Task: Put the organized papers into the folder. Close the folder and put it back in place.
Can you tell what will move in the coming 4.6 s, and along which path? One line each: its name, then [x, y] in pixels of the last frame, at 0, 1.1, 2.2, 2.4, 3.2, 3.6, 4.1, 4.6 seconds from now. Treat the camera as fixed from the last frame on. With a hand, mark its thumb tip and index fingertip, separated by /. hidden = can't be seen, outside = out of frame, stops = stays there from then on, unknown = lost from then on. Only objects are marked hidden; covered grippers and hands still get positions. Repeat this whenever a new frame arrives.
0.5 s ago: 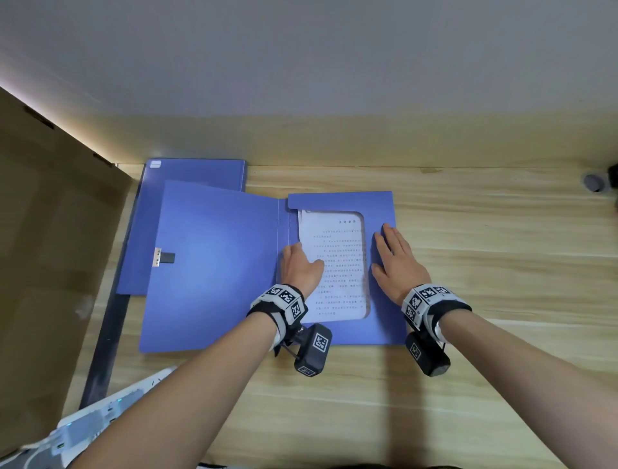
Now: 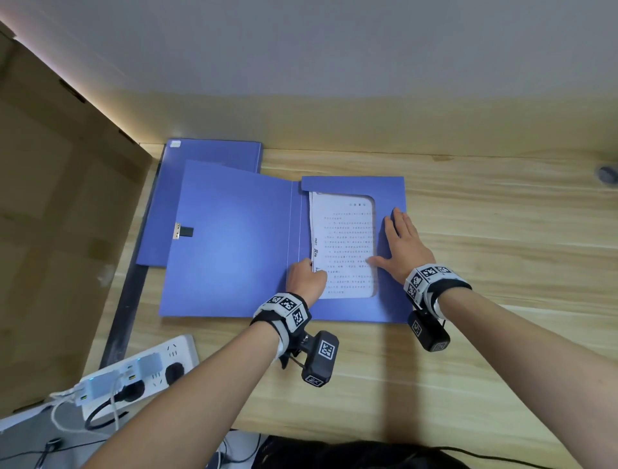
blue box folder: [333, 250] [325, 257] [356, 262] [362, 261] [366, 252] [366, 252] [342, 233] [226, 201]
left hand: [319, 276]/[317, 280] [273, 308]/[282, 319] [313, 311]/[317, 267] [332, 320]/[336, 273] [328, 257]/[315, 245] [333, 253]/[313, 241] [307, 232]/[291, 226] [187, 194]/[179, 189]
right hand: [370, 257]/[390, 215] [375, 311]/[387, 276] [404, 290]/[391, 298] [429, 274]/[404, 273] [418, 267]/[429, 294] [413, 268]/[429, 283] [379, 241]/[392, 238] [252, 200]/[269, 205]

